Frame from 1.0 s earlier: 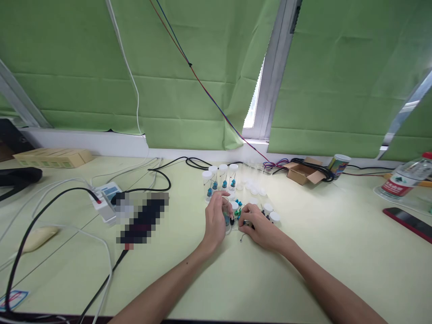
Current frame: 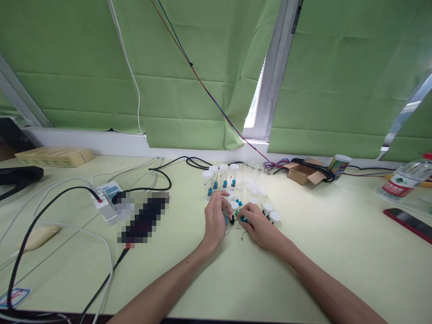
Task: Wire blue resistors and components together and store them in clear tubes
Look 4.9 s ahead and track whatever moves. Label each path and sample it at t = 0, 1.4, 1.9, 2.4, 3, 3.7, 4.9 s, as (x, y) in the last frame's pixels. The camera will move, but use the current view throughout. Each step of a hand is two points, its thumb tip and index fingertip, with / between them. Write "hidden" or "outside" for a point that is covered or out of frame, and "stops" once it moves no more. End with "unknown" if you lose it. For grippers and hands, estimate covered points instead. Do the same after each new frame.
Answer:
clear tube with blue component inside: (227, 219) (226, 217) (226, 217) (232, 211) (236, 212) (237, 212) (242, 215)
thin metal wire lead: hidden (237, 228) (237, 227) (244, 206) (245, 202) (246, 201) (247, 206)
left hand: (221, 196)/(231, 198) (220, 193)/(231, 196) (219, 190)/(233, 198) (246, 207)/(240, 201) (243, 213)/(243, 204) (243, 214)/(244, 205) (245, 219)/(250, 209)
right hand: (245, 222)/(239, 223) (244, 221)/(242, 221) (244, 217)/(242, 221) (249, 203)/(249, 208) (254, 200)/(248, 200) (256, 200)/(251, 202) (253, 203)/(255, 201)

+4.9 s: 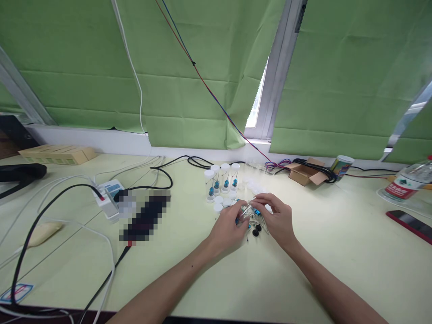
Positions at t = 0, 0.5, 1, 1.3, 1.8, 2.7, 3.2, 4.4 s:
clear tube with blue component inside: (243, 214) (243, 215) (242, 214) (222, 200) (230, 207) (225, 203) (224, 202) (231, 206)
left hand: (246, 219)/(251, 209) (248, 220)/(253, 210) (249, 217)/(250, 209) (231, 193)/(228, 190) (242, 202)/(238, 198) (236, 198)/(232, 192) (235, 198)/(231, 194) (241, 203)/(238, 199)
right hand: (255, 203)/(256, 200) (255, 202)/(258, 199) (258, 199)/(258, 198) (257, 198)/(255, 201) (246, 211)/(244, 205) (236, 207)/(233, 205) (237, 208)/(233, 207) (234, 179)/(229, 184)

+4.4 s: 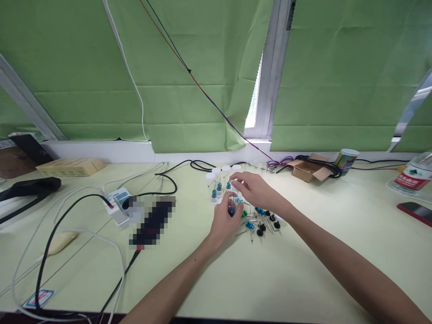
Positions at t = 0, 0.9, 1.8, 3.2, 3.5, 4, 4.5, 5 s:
white tube cap: (234, 184) (233, 190) (236, 190) (240, 191) (243, 186) stops
left hand: (243, 204)/(240, 200) (243, 207)/(241, 202) (244, 208)/(239, 210) (243, 208)/(237, 212) (244, 208)/(242, 198) (244, 206)/(240, 198) (244, 206)/(241, 200) (245, 208)/(242, 201)
right hand: (234, 181)/(230, 186) (234, 187)/(244, 194) (235, 190)/(250, 198) (231, 193)/(245, 199) (232, 185)/(246, 194) (234, 180)/(244, 190) (234, 182)/(244, 192) (236, 183)/(249, 193)

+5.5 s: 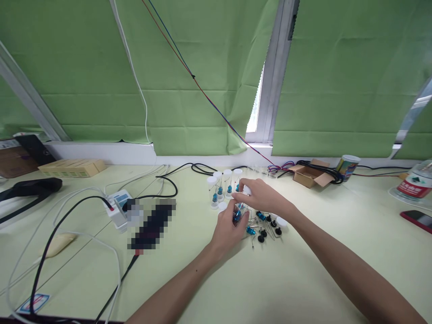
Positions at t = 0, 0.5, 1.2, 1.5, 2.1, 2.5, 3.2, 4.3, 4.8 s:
right hand: (235, 194)/(244, 196) (241, 193)/(245, 200) (244, 193)/(245, 198) (243, 192)/(243, 197) (238, 195)/(244, 200) (242, 194)/(243, 198) (241, 193)/(242, 195) (237, 197)/(243, 199) (235, 197)/(241, 199)

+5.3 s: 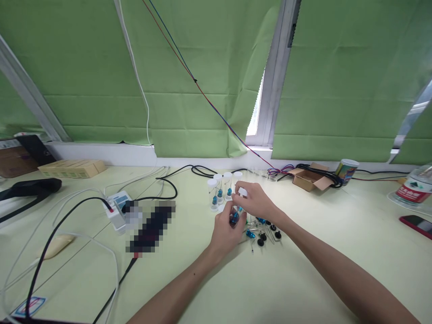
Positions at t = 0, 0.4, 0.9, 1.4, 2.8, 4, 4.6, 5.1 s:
clear tube with blue component inside: (236, 213) (235, 213) (234, 213) (234, 213) (237, 214) (233, 205) (205, 199) (207, 204)
white tube cap: (242, 192) (242, 192) (241, 192) (241, 192) (242, 194) (236, 189) (201, 186) (205, 191)
left hand: (244, 213)/(241, 211) (244, 214)/(241, 211) (243, 213)/(241, 211) (242, 213)/(240, 210) (245, 214)/(241, 214) (237, 207)/(236, 207) (212, 196)/(209, 196) (212, 201)/(207, 198)
right hand: (237, 197)/(239, 199) (238, 195)/(239, 199) (237, 194)/(236, 198) (236, 192)/(236, 196) (236, 197)/(241, 201) (228, 194)/(233, 190) (232, 193)/(233, 194) (231, 199)/(232, 204)

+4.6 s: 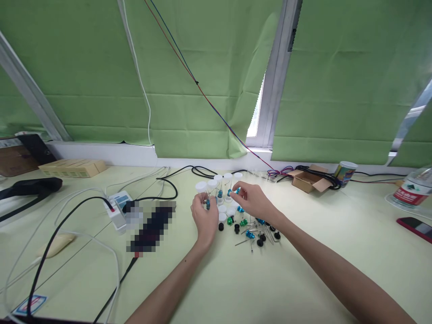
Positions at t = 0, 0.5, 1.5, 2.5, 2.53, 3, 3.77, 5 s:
left hand: (212, 197)/(209, 196) (212, 202)/(207, 198) (215, 205)/(204, 195) (237, 216)/(242, 213) (237, 215)/(242, 213) (240, 219)/(247, 217) (223, 227)/(228, 220) (230, 220)/(233, 219)
right hand: (232, 194)/(233, 195) (231, 200)/(232, 204) (226, 210)/(225, 206) (226, 230)/(226, 229) (226, 230)/(226, 229) (225, 218)/(219, 220) (234, 220)/(227, 214) (252, 218)/(247, 212)

